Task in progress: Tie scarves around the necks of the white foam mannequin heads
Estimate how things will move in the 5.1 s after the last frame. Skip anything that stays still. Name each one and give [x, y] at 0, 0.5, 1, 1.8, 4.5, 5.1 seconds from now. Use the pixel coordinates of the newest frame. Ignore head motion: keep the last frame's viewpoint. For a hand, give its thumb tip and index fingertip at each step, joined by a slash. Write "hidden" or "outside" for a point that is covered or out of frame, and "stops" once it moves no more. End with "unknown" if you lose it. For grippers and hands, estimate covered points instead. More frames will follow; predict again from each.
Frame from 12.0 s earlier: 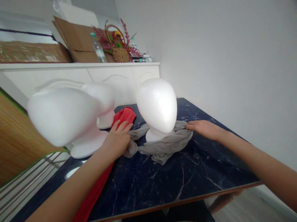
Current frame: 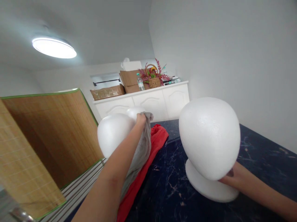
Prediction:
gray scarf: hidden [129, 146] [156, 179] [191, 168] [260, 176] outside
white foam mannequin head: [210, 145] [204, 138] stops
right hand: [211, 173]/[208, 150] [264, 169]/[276, 99] [151, 158]/[140, 175] [192, 140]/[203, 164] [291, 187]/outside [207, 181]/[200, 176]

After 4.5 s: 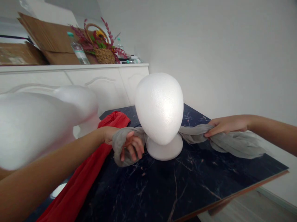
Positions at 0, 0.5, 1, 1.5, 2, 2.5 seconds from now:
gray scarf: [193, 134] [165, 179] [163, 190] [163, 175] [156, 163] [149, 157]
left hand: [136, 135]/[142, 156] [166, 159]/[166, 154] unknown
right hand: [205, 136]/[207, 140] [161, 149]/[157, 147] [162, 176]/[158, 165] [183, 158]/[179, 161] [189, 152]/[188, 151] [187, 151]/[187, 149]

